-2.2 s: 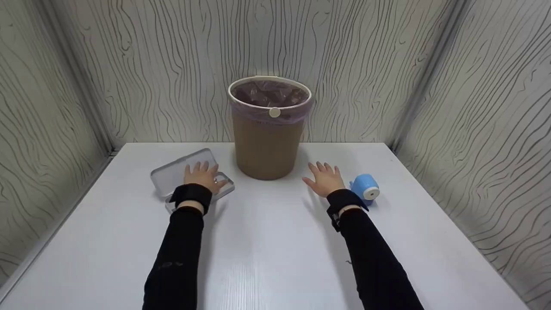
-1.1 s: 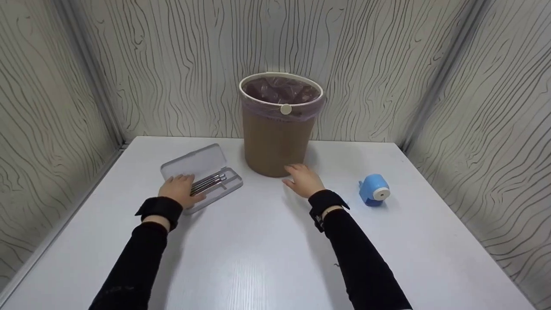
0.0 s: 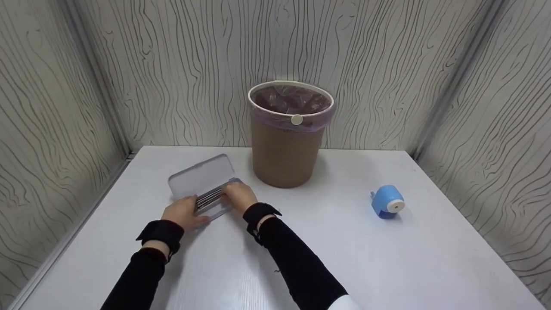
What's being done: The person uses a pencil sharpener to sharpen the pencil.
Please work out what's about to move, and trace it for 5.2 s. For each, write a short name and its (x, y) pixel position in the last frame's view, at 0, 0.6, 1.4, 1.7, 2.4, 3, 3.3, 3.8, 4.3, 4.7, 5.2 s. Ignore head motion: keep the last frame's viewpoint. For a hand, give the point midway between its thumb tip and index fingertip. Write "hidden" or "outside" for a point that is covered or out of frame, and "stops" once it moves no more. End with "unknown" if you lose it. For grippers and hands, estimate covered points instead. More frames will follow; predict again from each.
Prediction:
red pencil: hidden hidden hidden hidden hidden (230, 188) (242, 186) (263, 179) (272, 188) (274, 193) (275, 195)
left hand: (210, 217) (211, 221) (210, 223) (211, 223) (211, 224) (212, 224) (212, 223) (235, 202) (270, 190) (281, 194) (283, 197)
right hand: (232, 205) (230, 201) (229, 201) (230, 201) (238, 199) (245, 197) (252, 195) (270, 189) (279, 199) (281, 205) (282, 208)

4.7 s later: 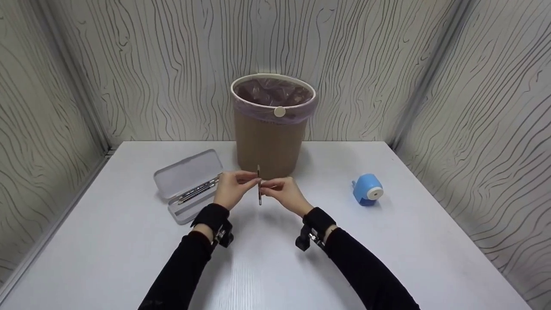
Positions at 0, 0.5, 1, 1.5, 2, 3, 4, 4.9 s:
red pencil: (259, 185) (260, 186) (257, 187) (266, 190) (264, 188) (269, 190) (260, 194) (265, 200)
blue hand-crank pencil sharpener: (368, 189) (368, 189) (368, 189) (368, 189) (368, 189) (368, 189) (365, 190) (330, 205)
left hand: (266, 185) (268, 188) (262, 197) (268, 199) (269, 199) (263, 200) (255, 203) (261, 209)
right hand: (266, 196) (268, 199) (279, 195) (277, 199) (279, 196) (305, 196) (369, 193) (333, 201)

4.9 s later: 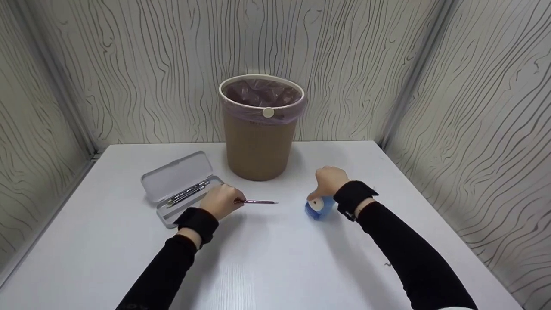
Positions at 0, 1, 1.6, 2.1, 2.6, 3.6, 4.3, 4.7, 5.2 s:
red pencil: (256, 201) (262, 204) (261, 204) (261, 204) (264, 208) (267, 209) (270, 209) stops
blue hand-crank pencil sharpener: (320, 205) (308, 208) (308, 206) (302, 209) (292, 213) stops
left hand: (251, 210) (256, 213) (255, 213) (255, 213) (258, 217) (262, 219) (268, 218) stops
right hand: (323, 200) (305, 203) (321, 210) (315, 214) (305, 218) stops

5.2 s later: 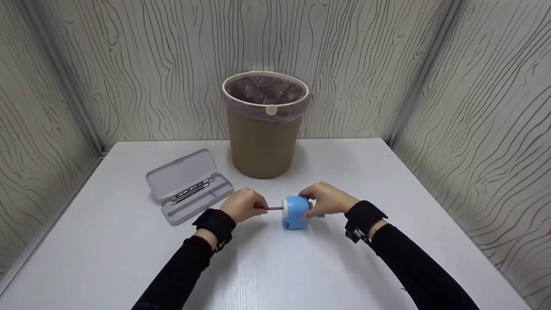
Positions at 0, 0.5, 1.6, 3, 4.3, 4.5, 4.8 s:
blue hand-crank pencil sharpener: (295, 212) (290, 211) (276, 212) stops
right hand: (306, 217) (300, 217) (287, 220) (303, 224) (299, 205) (297, 210) (300, 215)

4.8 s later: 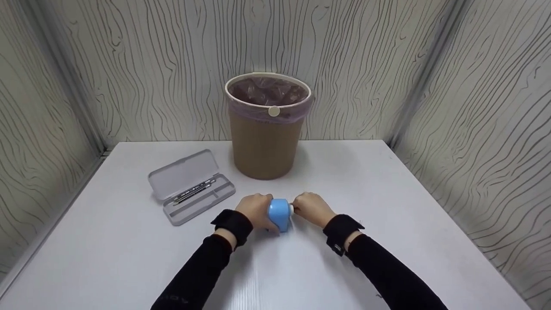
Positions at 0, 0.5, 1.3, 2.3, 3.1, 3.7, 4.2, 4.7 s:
right hand: (302, 217) (302, 230) (305, 237) (307, 233) (308, 214) (303, 202) (300, 203) (301, 215)

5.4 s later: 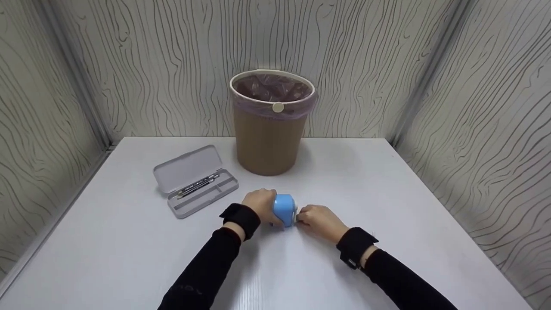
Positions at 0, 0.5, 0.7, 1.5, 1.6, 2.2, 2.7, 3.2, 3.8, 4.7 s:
right hand: (306, 230) (310, 229) (312, 227) (311, 212) (311, 212) (309, 200) (304, 196) (303, 204) (305, 218) (310, 231)

